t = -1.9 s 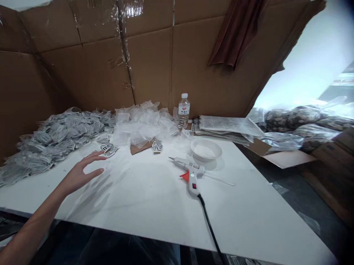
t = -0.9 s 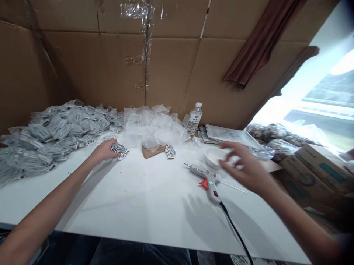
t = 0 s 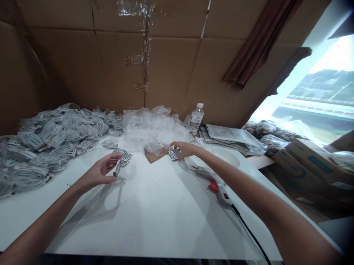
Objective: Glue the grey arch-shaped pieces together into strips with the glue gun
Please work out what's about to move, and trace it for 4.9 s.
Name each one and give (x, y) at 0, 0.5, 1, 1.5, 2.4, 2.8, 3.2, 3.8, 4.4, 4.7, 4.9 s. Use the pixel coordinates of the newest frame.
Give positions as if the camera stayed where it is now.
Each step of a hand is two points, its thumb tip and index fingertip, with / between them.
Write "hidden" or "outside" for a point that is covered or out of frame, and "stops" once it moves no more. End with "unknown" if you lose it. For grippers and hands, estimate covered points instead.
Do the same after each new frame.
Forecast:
grey arch-shaped piece: (118, 168) (122, 186) (120, 183) (116, 185) (123, 184) stops
grey arch-shaped piece: (174, 152) (176, 154) (176, 146) (122, 179) (136, 180) stops
grey arch-shaped piece: hidden (99, 164) (99, 164) (99, 164) (102, 162) (104, 168) (108, 185) (111, 185) (110, 188) (115, 186) (115, 186)
grey arch-shaped piece: hidden (173, 156) (173, 156) (173, 156) (173, 155) (170, 152) (172, 160) (146, 179) (150, 179) stops
grey arch-shaped piece: hidden (121, 153) (121, 153) (121, 153) (121, 153) (121, 153) (121, 153) (121, 153) (121, 153) (120, 153) (135, 157)
left hand: (118, 176)/(122, 158) (122, 193)/(124, 176) (121, 192)/(121, 166) (120, 192)/(123, 165) (106, 161)/(103, 154) (107, 170)/(104, 156) (112, 186)/(112, 167) (108, 179)/(108, 165) (109, 172)/(111, 160) (116, 157)/(111, 150) (118, 156)/(113, 150)
right hand: (174, 156)/(171, 147) (176, 158)/(173, 151) (176, 155)/(169, 143) (136, 180)/(127, 188) (172, 154)/(167, 143) (167, 155)/(168, 148) (164, 155)/(166, 155) (143, 170)/(144, 168) (124, 155)/(129, 150) (122, 155)/(126, 151) (141, 161)/(139, 155)

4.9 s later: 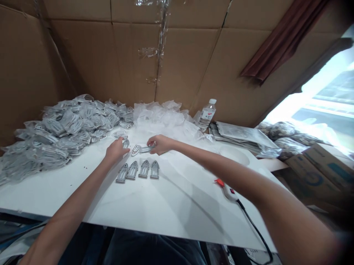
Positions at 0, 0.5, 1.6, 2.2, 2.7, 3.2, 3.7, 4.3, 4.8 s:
grey arch-shaped piece: (122, 173) (122, 173) (122, 173) (122, 173) (122, 173) (122, 173) (122, 173) (141, 176) (143, 176)
grey arch-shaped piece: (145, 149) (175, 173) stops
grey arch-shaped piece: (135, 150) (135, 150) (168, 162) (188, 175) stops
grey arch-shaped piece: (126, 144) (125, 145) (123, 174) (131, 172) (149, 174) (149, 174) (149, 174) (146, 179) (144, 179)
left hand: (129, 147)/(124, 141) (129, 147)/(124, 140) (125, 179)/(127, 167) (124, 177)/(124, 175) (131, 184)/(131, 178) (141, 194)/(139, 183) (142, 188)/(140, 179) (145, 177)/(145, 170) (149, 176)/(148, 172)
right hand: (151, 153)/(149, 147) (165, 165)/(157, 158) (162, 157)/(162, 156) (189, 157)/(186, 156) (229, 154)/(232, 155) (224, 156)/(230, 158) (223, 155)/(228, 157) (227, 152)/(232, 152) (227, 152)/(232, 152)

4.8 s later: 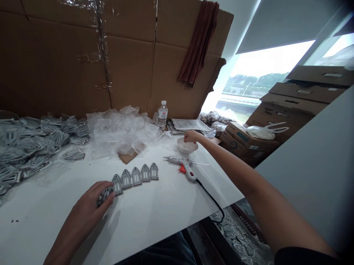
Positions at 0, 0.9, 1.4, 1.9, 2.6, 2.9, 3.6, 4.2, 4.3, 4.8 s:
grey arch-shaped piece: (101, 199) hidden hidden hidden (88, 198) stops
left hand: (114, 190)/(114, 186) (120, 186)/(119, 179) (122, 175)/(123, 179) (119, 170)/(118, 175) (127, 178)/(125, 183) (125, 176)/(123, 182) (126, 176)/(125, 182) (120, 172)/(120, 176) stops
right hand: (182, 141)/(186, 141) (149, 146)/(150, 147) (121, 166)/(121, 167) (149, 167)/(150, 167) (128, 174)/(130, 176) (135, 164)/(138, 167) (130, 172)/(133, 171) (133, 170)/(137, 169) (133, 170)/(136, 167) (126, 166)/(129, 167)

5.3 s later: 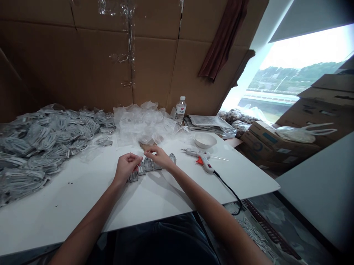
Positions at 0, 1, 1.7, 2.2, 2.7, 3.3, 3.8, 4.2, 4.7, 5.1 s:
white hot glue gun with red trigger: (204, 158) (204, 158) (204, 158) (204, 158) (204, 158) (203, 157) (205, 158) (206, 154) (199, 150) (197, 153)
left hand: (142, 156)/(140, 160) (128, 148)/(128, 153) (127, 147)/(125, 155) (124, 150)/(120, 158) (129, 171)/(118, 184) (129, 167)/(119, 179) (177, 178)/(176, 168) (182, 187)/(180, 170) (185, 184)/(182, 170) (184, 184)/(183, 173)
right hand: (143, 153)/(145, 154) (142, 163)/(143, 167) (139, 156)/(139, 158) (136, 174)/(137, 175) (163, 165)/(158, 163) (201, 161)/(211, 168) (201, 164)/(209, 163) (201, 163)/(210, 160) (196, 157)/(204, 154) (196, 161)/(203, 158)

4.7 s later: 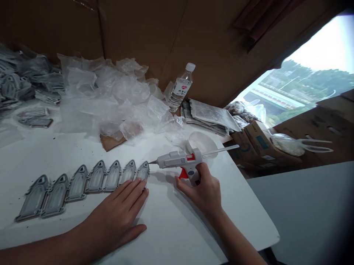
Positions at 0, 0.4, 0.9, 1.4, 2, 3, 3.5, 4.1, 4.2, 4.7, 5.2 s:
left hand: (147, 222)/(149, 192) (145, 220)/(150, 199) (143, 215)/(148, 198) (143, 213)/(147, 197) (142, 213)/(147, 198) (142, 213)/(146, 197) (142, 212)/(146, 196) stops
right hand: (179, 173)/(193, 171) (178, 176)/(190, 174) (180, 176)/(190, 175) (175, 176)/(189, 174) (179, 175)/(191, 176) (180, 174)/(190, 175) (172, 174)/(190, 176) (172, 174)/(188, 176) (172, 174)/(188, 176) (173, 173)/(189, 176) (176, 175)/(194, 178)

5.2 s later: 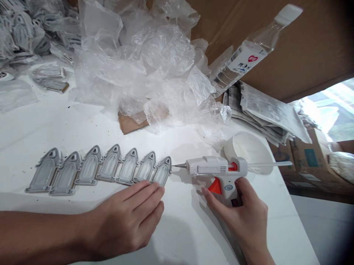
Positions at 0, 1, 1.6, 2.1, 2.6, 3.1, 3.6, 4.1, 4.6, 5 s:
white hot glue gun with red trigger: (222, 169) (216, 177) (211, 178) (209, 179) (210, 179) (209, 179) (221, 170) (206, 167) (202, 168) (200, 168)
left hand: (155, 218)/(163, 203) (153, 216)/(158, 204) (154, 217)/(156, 205) (153, 216)/(155, 205) (153, 216)/(155, 206) (152, 217)/(152, 208) (137, 206)/(135, 199) (133, 210)/(141, 194) (134, 213)/(142, 197) (134, 211)/(141, 199)
right hand: (206, 185)/(232, 197) (207, 193)/(224, 197) (205, 192)/(217, 190) (203, 193)/(218, 193) (203, 194)/(219, 194) (202, 195)/(219, 195) (206, 189)/(223, 192) (190, 185)/(211, 192) (190, 184)/(211, 193) (187, 183)/(207, 190)

